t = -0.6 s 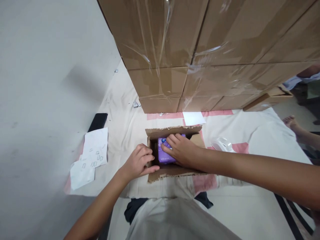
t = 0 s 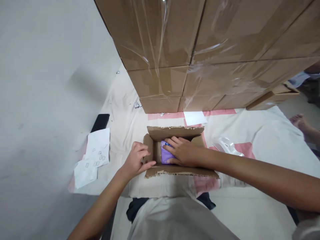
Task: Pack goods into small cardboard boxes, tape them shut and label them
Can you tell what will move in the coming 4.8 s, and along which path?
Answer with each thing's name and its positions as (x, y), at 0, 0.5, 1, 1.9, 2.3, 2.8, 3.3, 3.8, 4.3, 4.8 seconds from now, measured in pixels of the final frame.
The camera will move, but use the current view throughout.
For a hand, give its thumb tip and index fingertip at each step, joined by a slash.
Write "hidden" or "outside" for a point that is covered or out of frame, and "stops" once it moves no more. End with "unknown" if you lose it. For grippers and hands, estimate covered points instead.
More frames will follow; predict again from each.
purple soft pack: (173, 152) (178, 145) stops
small cardboard box: (178, 154) (179, 155) (179, 146) (178, 147) stops
clear tape strip: hidden hidden hidden hidden hidden hidden (248, 163) (245, 165) (229, 190) (178, 184)
left hand: (154, 161)/(150, 156) (145, 183)/(149, 152) (155, 151)/(155, 140) (176, 168)/(184, 155) (237, 176)/(241, 158) (231, 162)/(231, 141) (236, 163)/(229, 141) (231, 163)/(228, 141) (222, 197)/(233, 186) (172, 185)/(179, 185)
right hand: (166, 161)/(163, 148) (214, 165)/(206, 143) (202, 158)/(214, 130) (246, 147)/(236, 148) (239, 146)/(235, 153) (243, 152)/(251, 162) (245, 159)/(248, 170) (241, 161)/(247, 171) (234, 195)/(238, 208) (178, 188)/(181, 193)

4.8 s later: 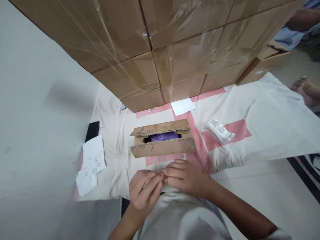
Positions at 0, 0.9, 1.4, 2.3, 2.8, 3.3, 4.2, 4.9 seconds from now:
small cardboard box: (163, 139) (159, 137) (161, 135) (161, 136) (160, 137) (159, 136) (148, 143) (148, 143)
white label sheet: (183, 107) (183, 107) (183, 107) (183, 107) (183, 107) (183, 107) (160, 109) (147, 119)
clear tape strip: (163, 176) (151, 131) (159, 129) (160, 131) (161, 136) (150, 144) stops
left hand: (159, 178)/(163, 177) (150, 138)/(145, 140) (161, 139)/(154, 135) (161, 133)/(155, 128) (164, 143)/(159, 122) (161, 132)/(161, 125) (144, 121)/(146, 114) (131, 120)/(129, 118)
right hand: (166, 180)/(170, 184) (171, 140)/(163, 128) (171, 140)/(164, 129) (171, 140)/(166, 129) (171, 140)/(166, 130) (174, 138)/(167, 131) (170, 118)/(163, 115) (160, 118)/(159, 122)

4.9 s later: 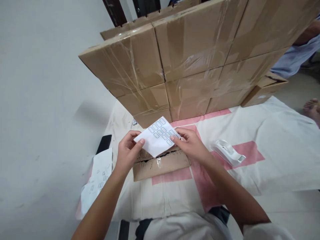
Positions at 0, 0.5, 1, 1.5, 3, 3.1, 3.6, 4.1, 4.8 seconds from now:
white label sheet: (158, 137) (164, 144) (164, 149) (168, 159) (167, 157) (169, 159) (175, 154) (190, 131) (186, 126)
small label sticker: hidden hidden hidden hidden hidden hidden (154, 159) (153, 155) (163, 155)
left hand: (145, 137)/(142, 135) (159, 153)/(150, 143) (158, 155)/(155, 148) (156, 158)/(157, 154) (161, 166)/(161, 163) (161, 167)/(162, 165) (151, 160)/(153, 160) (149, 156)/(153, 155) (157, 156)/(160, 156)
right hand: (170, 137)/(169, 140) (163, 146)/(157, 140) (160, 148)/(160, 158) (160, 151)/(163, 164) (166, 165)/(170, 172) (167, 168)/(170, 175) (177, 156)/(175, 157) (194, 138)/(197, 145) (183, 128)/(182, 124)

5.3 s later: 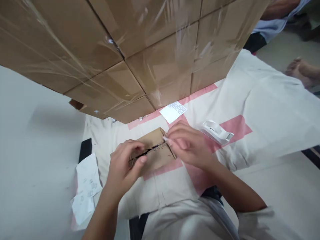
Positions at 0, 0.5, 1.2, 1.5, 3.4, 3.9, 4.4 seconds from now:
small cardboard box: (150, 152) (144, 158) (151, 153) (150, 154) hidden hidden (240, 65)
left hand: (143, 155)/(143, 149) (117, 152)/(119, 147) (120, 149)/(117, 142) (121, 149)/(117, 141) (106, 147)/(111, 146) (101, 149)/(105, 151) (108, 115)/(90, 117)
right hand: (168, 141)/(168, 143) (174, 140)/(170, 141) stops

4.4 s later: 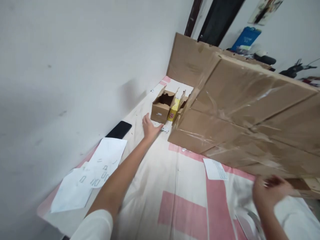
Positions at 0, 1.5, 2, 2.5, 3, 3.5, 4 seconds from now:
long narrow cardboard box: (163, 107) (150, 98) (122, 102) (180, 161) (235, 217) outside (231, 219)
yellow snack box: (174, 109) (163, 105) (155, 126) (217, 227) outside outside (217, 204)
left hand: (163, 124)/(150, 113) (154, 113)/(140, 104) (121, 142)/(94, 123) unknown
right hand: (260, 171)/(268, 164) (161, 110)/(164, 104) (156, 153)/(148, 129) outside outside/(220, 236) outside/(309, 219) (228, 209)/(217, 187)

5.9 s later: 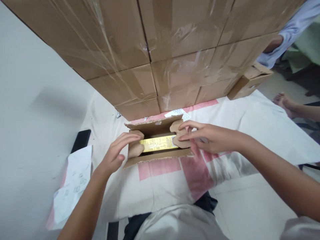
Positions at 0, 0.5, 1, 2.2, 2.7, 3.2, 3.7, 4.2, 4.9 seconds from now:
long narrow cardboard box: (159, 141) (157, 138) (158, 140) (154, 146) stops
clear tape strip: hidden hidden hidden hidden hidden (230, 149) (229, 149) (229, 154) (184, 187)
left hand: (123, 159)/(140, 140) (132, 166)/(123, 125) (145, 160)/(149, 146) (226, 150)/(225, 132) (223, 149)/(222, 133) (227, 151)/(223, 133) (229, 152)/(222, 133) (227, 152)/(222, 133) (183, 191)/(182, 186)
right hand: (196, 142)/(177, 142) (179, 145)/(185, 112) (178, 136)/(176, 117) (221, 140)/(228, 149) (227, 143)/(236, 153) (226, 147)/(234, 158) (229, 148)/(230, 157) (227, 150)/(231, 157) (187, 190)/(186, 193)

